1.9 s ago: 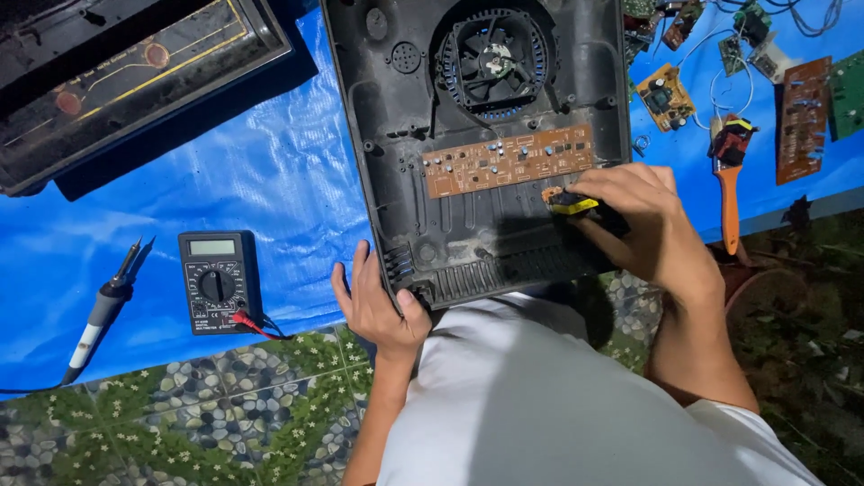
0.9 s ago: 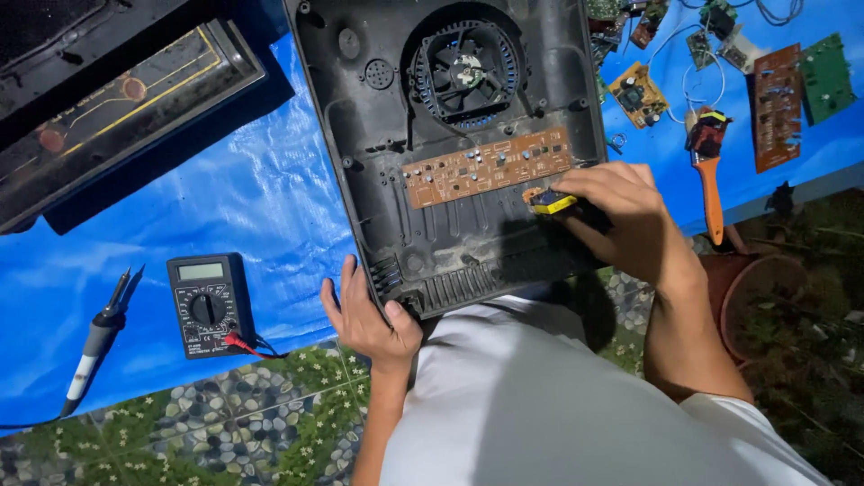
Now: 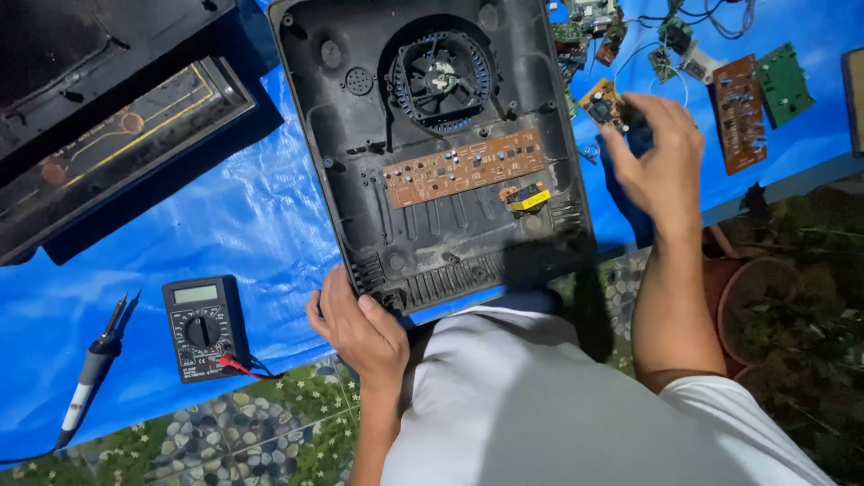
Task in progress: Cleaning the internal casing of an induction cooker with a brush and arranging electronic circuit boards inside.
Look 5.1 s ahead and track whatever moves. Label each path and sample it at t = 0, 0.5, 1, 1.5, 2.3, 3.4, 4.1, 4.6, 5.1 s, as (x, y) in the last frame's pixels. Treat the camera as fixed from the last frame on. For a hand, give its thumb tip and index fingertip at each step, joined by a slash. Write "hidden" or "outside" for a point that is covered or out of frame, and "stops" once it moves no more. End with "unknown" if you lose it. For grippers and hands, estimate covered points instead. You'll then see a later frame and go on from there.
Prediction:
square yellow-orange circuit board: (606, 107) (613, 108) (610, 124) (612, 131) hidden hidden hidden hidden (618, 112)
small round circuit board: hidden hidden hidden hidden (580, 26) (444, 38) (317, 26) (318, 32) (312, 24)
right hand: (605, 128)/(623, 97) (605, 129)/(637, 83) (599, 143)/(638, 114) (604, 150)/(627, 120) (589, 47)/(596, 3) (459, 46)/(462, 14) (318, 19)/(311, 14) (337, 32)/(309, 3) (325, 23)/outside

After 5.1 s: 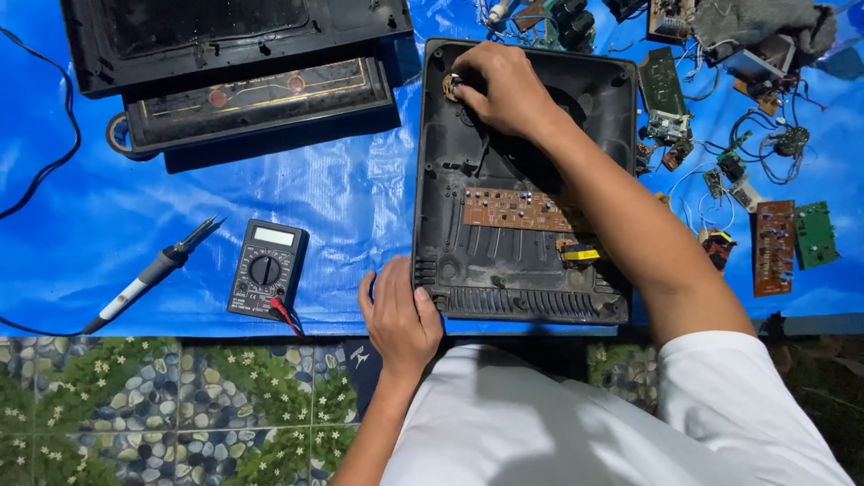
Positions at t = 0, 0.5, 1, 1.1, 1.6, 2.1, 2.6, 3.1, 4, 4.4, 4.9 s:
small round circuit board: (455, 86) (459, 89) (478, 98) stops
green circuit board with blue port: (668, 124) (668, 124) (668, 124) (668, 124) (678, 129) (703, 120) (697, 131) (707, 154) (634, 286) (579, 300) (564, 297)
right hand: (462, 89)/(460, 68) (464, 96)/(463, 71) (655, 80)/(668, 44) (694, 121)/(708, 93) (664, 148)/(683, 112) (680, 145)/(701, 109) (669, 151)/(696, 124) (674, 159)/(692, 147) (633, 327)/(638, 283) (570, 320)/(575, 287) (556, 317)/(559, 286)

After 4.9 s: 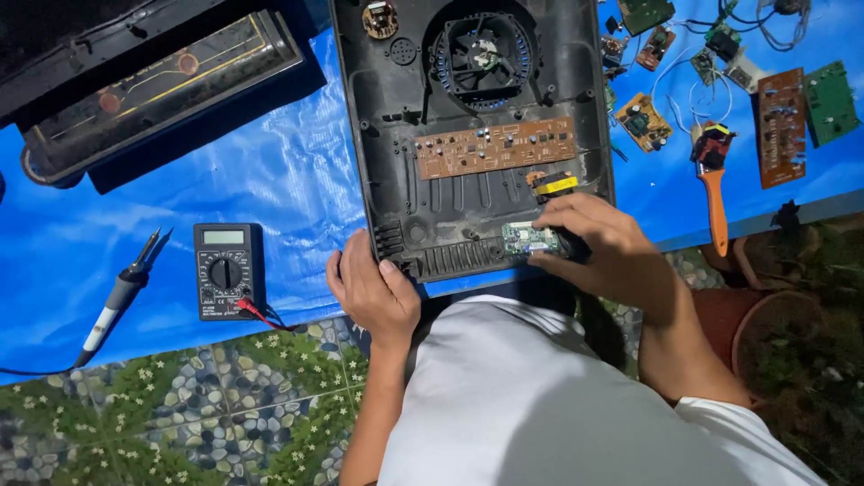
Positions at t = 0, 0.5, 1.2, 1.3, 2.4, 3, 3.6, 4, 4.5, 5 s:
green circuit board with blue port: (532, 239) (499, 202) (497, 196) (498, 195) (487, 200) (491, 198) (488, 198) (491, 203) (498, 210) (499, 221)
right hand: (534, 257)/(531, 224) (495, 222)/(503, 192) (503, 221)/(508, 173) (506, 219)/(512, 169) (508, 212)/(509, 179) (512, 213)/(513, 178) (509, 217)/(503, 183) (499, 220)/(501, 191) (517, 214)/(515, 200) (511, 220)/(513, 210)

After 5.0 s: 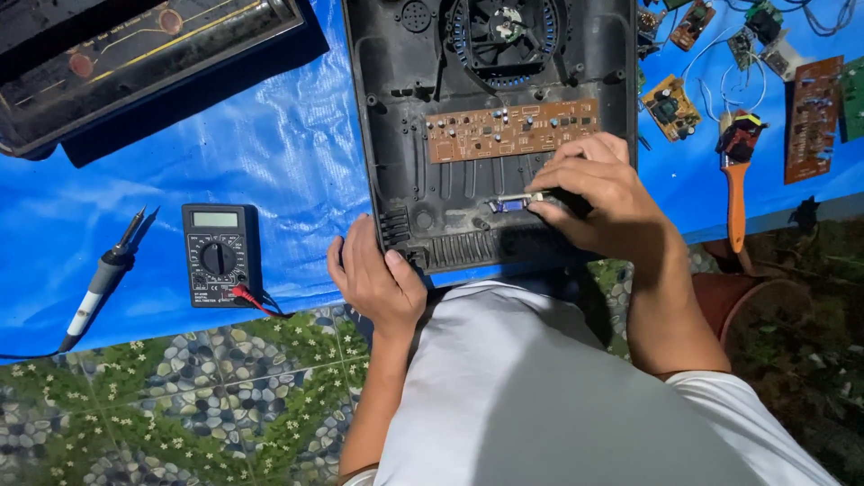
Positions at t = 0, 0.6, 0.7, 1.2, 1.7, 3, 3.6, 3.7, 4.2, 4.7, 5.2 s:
right hand: (531, 203)/(533, 192) (523, 181)/(522, 180) (523, 179)/(521, 179) (517, 207)/(524, 178) (517, 205)/(521, 173) (560, 195)/(565, 166) (571, 205)/(564, 169) (571, 204)/(564, 169) (580, 198)/(590, 147) (535, 210)/(540, 180) (638, 133)/(647, 114)

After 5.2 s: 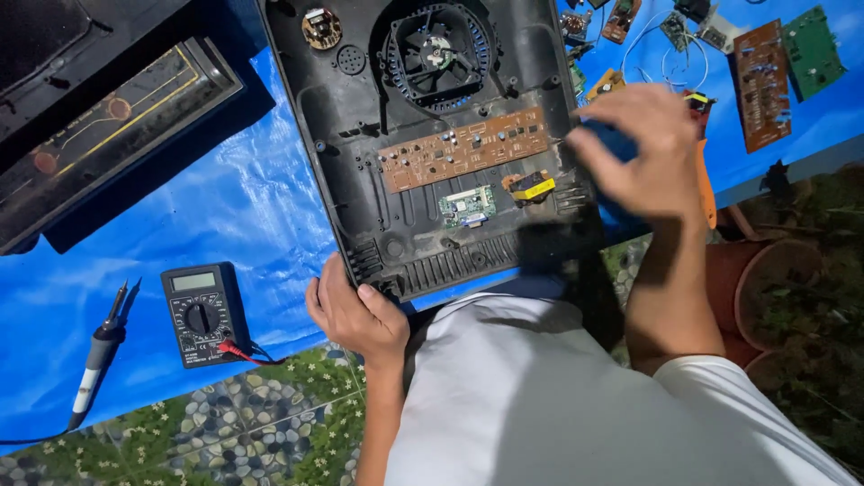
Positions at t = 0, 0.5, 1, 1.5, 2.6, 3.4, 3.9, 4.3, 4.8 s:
square yellow-orange circuit board: (606, 86) (619, 97) (676, 75) (715, 86) (738, 121) (537, 262) (439, 218) (400, 221) (395, 222)
thin white wire: hidden hidden hidden (646, 85) (652, 198) (478, 274) (373, 320) (360, 310) (349, 307)
left hand: (364, 285)/(343, 254) (364, 284)/(342, 254) (364, 285)/(342, 255) (364, 286)/(343, 256) (359, 292)/(332, 267) (472, 352)/(453, 359) (360, 383)/(384, 365) (354, 351)/(377, 355) (349, 343)/(371, 346)
right hand: (577, 135)/(581, 116) (622, 110)/(628, 87) (711, 71)/(708, 40) (713, 93)/(705, 69) (737, 125)/(726, 119) (579, 251)/(568, 232) (459, 230)/(434, 201) (411, 232)/(396, 224) (404, 236)/(400, 227)

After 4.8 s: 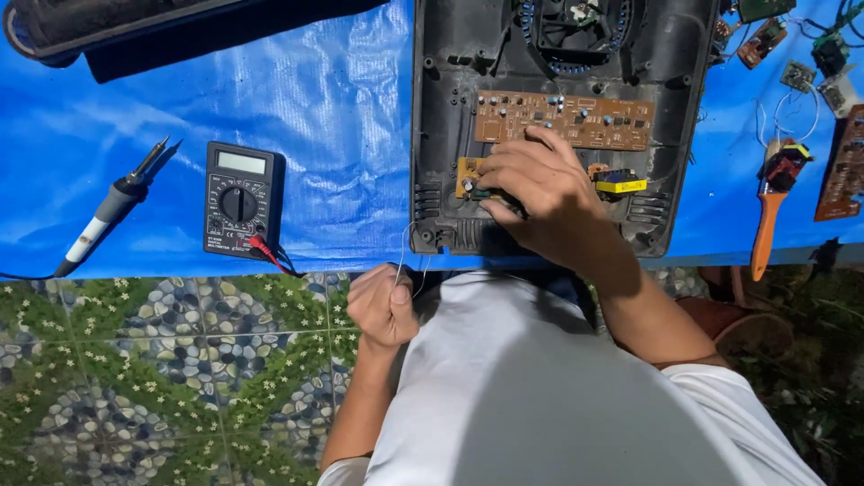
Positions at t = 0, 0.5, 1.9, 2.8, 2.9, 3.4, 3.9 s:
square yellow-orange circuit board: (483, 180) (482, 190) (485, 191) (829, 140) (826, 142) hidden hidden
small brown circuit board: (761, 42) (761, 42) (761, 42) (761, 42) (761, 42) (761, 42) (794, 42)
thin white wire: (404, 252) (403, 252) (404, 252) (420, 248) (425, 249) (437, 251) (417, 250)
left hand: (399, 289)/(410, 299) (397, 290)/(412, 298) (399, 291)/(414, 303) (421, 282)/(428, 292) (427, 282)/(433, 296) (437, 280)/(439, 297) (418, 275)/(428, 287)
right hand: (481, 198)/(481, 186) (479, 209)/(484, 200) (492, 215)/(491, 197) (838, 145)/outside (829, 150)/(859, 136) (787, 68)/(853, 15) (784, 63)/(844, 13)

